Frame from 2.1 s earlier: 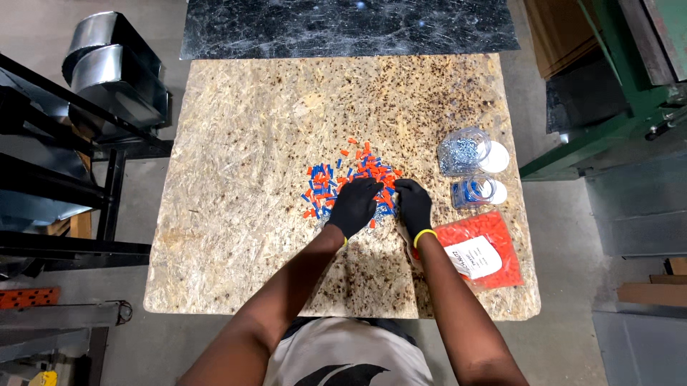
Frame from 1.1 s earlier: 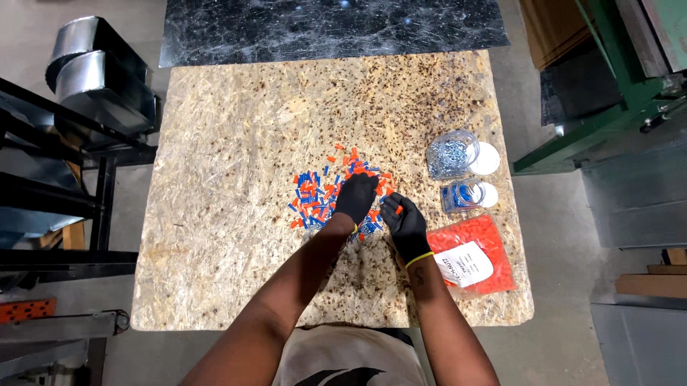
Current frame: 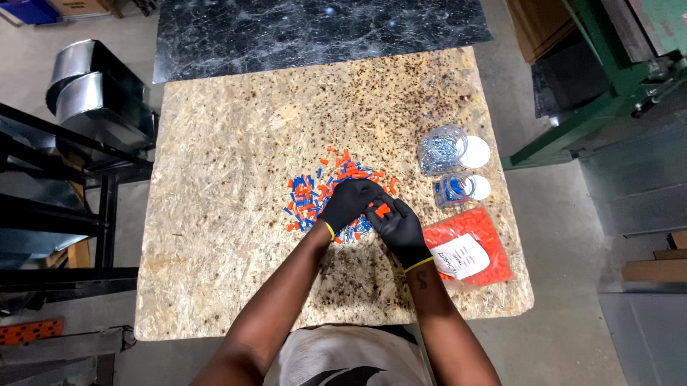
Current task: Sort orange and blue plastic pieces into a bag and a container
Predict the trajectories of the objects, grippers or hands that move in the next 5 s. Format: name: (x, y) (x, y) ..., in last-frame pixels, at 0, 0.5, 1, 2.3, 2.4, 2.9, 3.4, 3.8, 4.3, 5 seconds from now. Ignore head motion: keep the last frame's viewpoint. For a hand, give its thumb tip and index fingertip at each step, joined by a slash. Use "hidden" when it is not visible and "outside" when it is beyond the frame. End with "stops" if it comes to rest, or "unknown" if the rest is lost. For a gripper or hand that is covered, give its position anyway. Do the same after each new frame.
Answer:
handful of orange wire nuts: (382, 210) (394, 239) (435, 297) hidden hidden hidden hidden hidden hidden hidden
handful of silver screws: hidden hidden hidden hidden hidden hidden hidden (344, 215) (353, 216) (363, 229)
left hand: (377, 190)/(383, 190) (390, 208)/(404, 204) (439, 271)/(438, 258) (351, 232)/(345, 209) (351, 229)/(345, 205) (354, 220)/(357, 211) (353, 223)/(353, 216) (349, 222)/(347, 213) (358, 223)/(357, 214) (351, 239)/(354, 229)
right hand: (393, 198)/(381, 192) (405, 227)/(392, 219) (448, 292)/(438, 275) (354, 245)/(356, 238) (355, 240)/(357, 234) (363, 236)/(361, 230) (369, 235)/(366, 229) (371, 230)/(367, 224) (370, 210)/(359, 204) (376, 219)/(364, 206)

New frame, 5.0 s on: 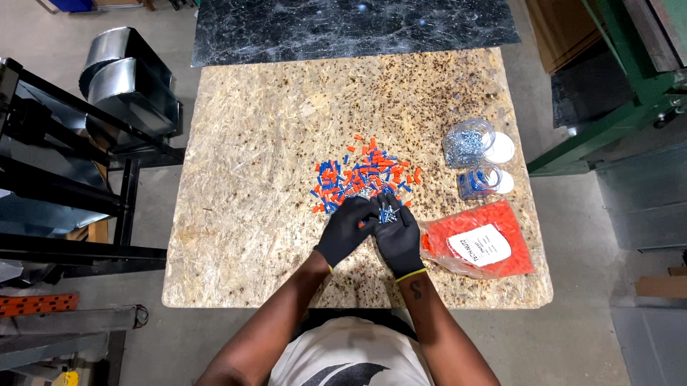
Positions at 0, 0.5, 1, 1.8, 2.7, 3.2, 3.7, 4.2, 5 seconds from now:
handful of silver screws: (386, 214) (394, 217) (405, 219) (408, 224) (418, 221) (417, 225) (425, 222) (456, 235) (460, 231)
blue plastic wall anchor: hidden hidden hidden (402, 228) (414, 226) (417, 228) hidden hidden hidden
left hand: (379, 219)/(383, 209) (401, 227)/(401, 201) (402, 227)/(404, 206) (415, 210)/(425, 201) (419, 232)/(418, 226) (420, 231)/(413, 222) (437, 213)/(437, 210) (492, 179)/(491, 179) (464, 231)/(469, 223)
right hand: (400, 205)/(389, 192) (414, 210)/(401, 192) (423, 212)/(411, 193) (422, 217)/(409, 201) (434, 216)/(421, 197) (432, 219)/(420, 201) (440, 217)/(430, 199) (475, 232)/(464, 214) (475, 227)/(464, 206)

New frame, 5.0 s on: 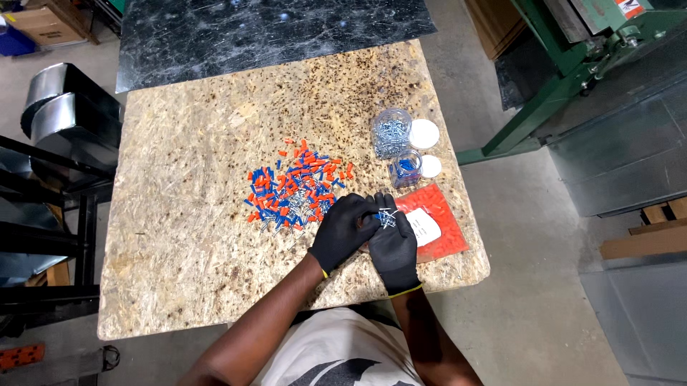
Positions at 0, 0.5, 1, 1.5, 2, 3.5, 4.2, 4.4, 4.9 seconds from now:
handful of silver screws: (386, 219) (386, 219) (398, 219) (405, 194) (424, 121) hidden hidden hidden hidden
left hand: (376, 218)/(379, 209) (374, 209)/(370, 212) (408, 163)/(406, 158) (352, 191)/(355, 183) (318, 222)/(323, 215) (276, 241)/(273, 229) (281, 243)/(284, 231) (282, 249)/(286, 239) (262, 249)/(268, 236)
right hand: (398, 213)/(388, 194) (398, 215)/(389, 196) (412, 214)/(403, 197) (434, 189)/(412, 170) (454, 104)/(421, 97) (312, 241)/(308, 230) (293, 246)/(295, 235) (294, 248)/(293, 235) (272, 260)/(275, 250)

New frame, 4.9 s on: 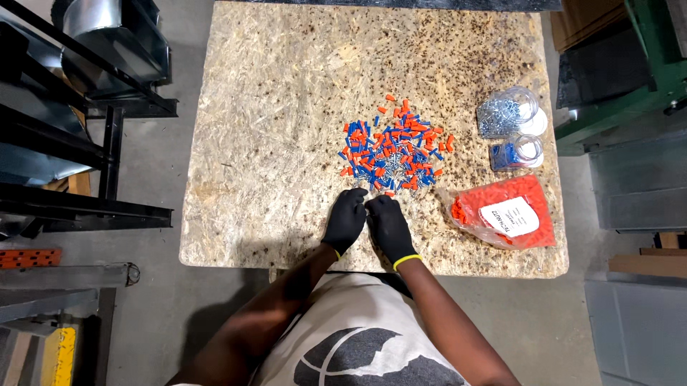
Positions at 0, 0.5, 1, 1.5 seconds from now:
right hand: (364, 215)/(367, 206) (369, 220)/(366, 212) (372, 219)/(368, 216) (372, 225)/(369, 220)

